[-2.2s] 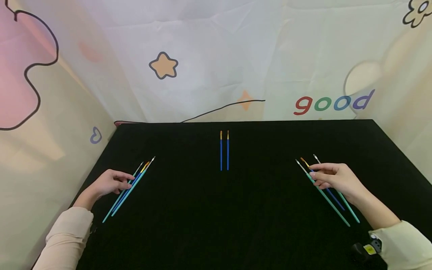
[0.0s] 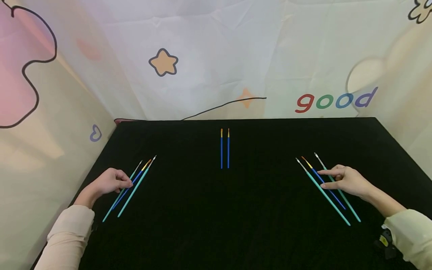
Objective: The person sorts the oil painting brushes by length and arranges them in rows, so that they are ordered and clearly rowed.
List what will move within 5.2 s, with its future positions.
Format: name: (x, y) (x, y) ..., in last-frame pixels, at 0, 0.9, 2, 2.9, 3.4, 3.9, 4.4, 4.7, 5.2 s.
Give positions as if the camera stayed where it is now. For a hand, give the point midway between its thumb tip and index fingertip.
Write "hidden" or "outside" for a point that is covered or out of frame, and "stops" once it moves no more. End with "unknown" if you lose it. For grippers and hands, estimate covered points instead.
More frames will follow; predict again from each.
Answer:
blue paintbrush: (132, 184) (130, 181) (129, 181) (129, 180) (129, 181) (129, 180) (129, 180) (128, 179) (131, 174)
blue paintbrush: (323, 182) (323, 182) (322, 178) (322, 177) (322, 177) (322, 178) (321, 176) (325, 175) (328, 170)
left hand: (140, 181) (138, 179) (138, 179) (138, 179) (138, 178) (138, 178) (137, 178) (137, 178) (139, 172)
right hand: (316, 175) (315, 176) (316, 177) (319, 175) (320, 179) (320, 179) (326, 179) (328, 178) (329, 173)

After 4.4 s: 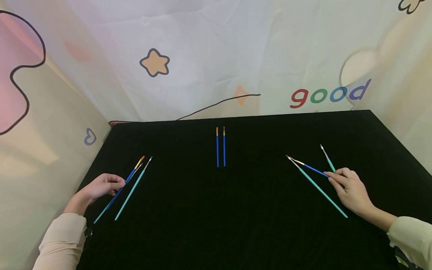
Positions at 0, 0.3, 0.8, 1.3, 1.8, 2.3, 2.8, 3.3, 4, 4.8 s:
blue paintbrush: (125, 183) (124, 182) (127, 176) (131, 170) (138, 168) (144, 166) (148, 163) (154, 160) (160, 155) (168, 153)
blue paintbrush: (317, 171) (321, 170) (324, 165) (321, 163) (318, 161) (313, 161) (307, 157) (303, 151) (297, 146) (286, 145)
left hand: (133, 180) (133, 180) (135, 175) (139, 169) (146, 168) (152, 166) (157, 162) (163, 159) (169, 155) (176, 153)
right hand: (322, 174) (324, 173) (325, 168) (321, 163) (316, 161) (311, 162) (306, 160) (301, 156) (293, 151) (283, 151)

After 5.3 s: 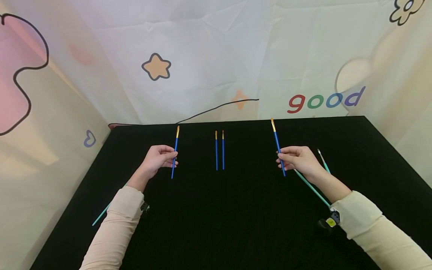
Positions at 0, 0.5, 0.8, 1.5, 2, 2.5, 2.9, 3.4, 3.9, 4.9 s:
blue paintbrush: (175, 152) (182, 148) (185, 146) (192, 146) (198, 145) (202, 146) (203, 146) (205, 149) stops
blue paintbrush: (278, 147) (275, 147) (273, 146) (268, 145) (265, 147) (262, 146) (262, 146) (258, 145) (254, 145) (242, 148)
left hand: (182, 152) (188, 146) (191, 145) (197, 145) (203, 146) (206, 146) (207, 146) (210, 149) stops
right hand: (277, 152) (274, 151) (271, 152) (267, 150) (264, 151) (262, 150) (261, 150) (258, 149) (253, 149) (243, 152)

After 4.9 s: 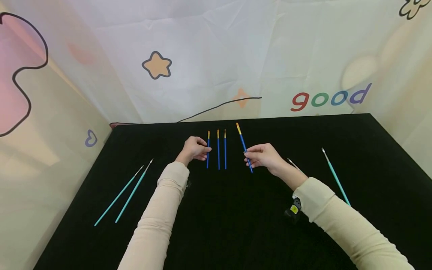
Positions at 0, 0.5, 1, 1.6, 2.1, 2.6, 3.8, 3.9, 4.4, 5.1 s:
blue paintbrush: (244, 148) (241, 147) (237, 146) stops
left hand: (212, 147) (212, 148) (212, 149) (213, 149) (212, 149) (212, 149) (213, 148) (213, 148) (210, 151) (206, 155)
right hand: (246, 152) (242, 151) (238, 151) (236, 151) (235, 150) (236, 152) (240, 153) (240, 153) (242, 155) (250, 158)

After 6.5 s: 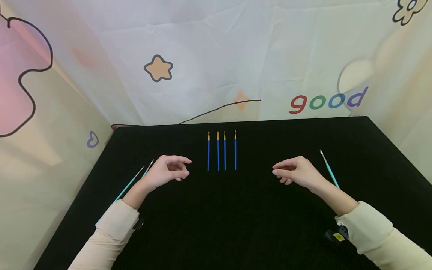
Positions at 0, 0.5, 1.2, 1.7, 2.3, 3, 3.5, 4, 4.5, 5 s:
left hand: (194, 166) (188, 168) (179, 173) (176, 174) (170, 174) (156, 175) (143, 173) (137, 172) (131, 171) (130, 174)
right hand: (273, 167) (282, 166) (291, 167) (294, 167) (301, 165) (312, 164) (318, 162) (320, 160) (321, 163) (322, 165)

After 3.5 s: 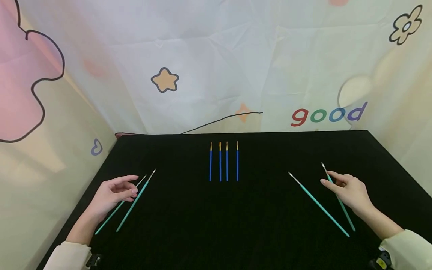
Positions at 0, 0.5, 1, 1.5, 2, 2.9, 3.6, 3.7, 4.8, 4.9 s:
left hand: (146, 180) (140, 179) (134, 178) (133, 182) (133, 183) (137, 192) stops
right hand: (320, 173) (322, 172) (322, 174) (323, 176) (325, 176) stops

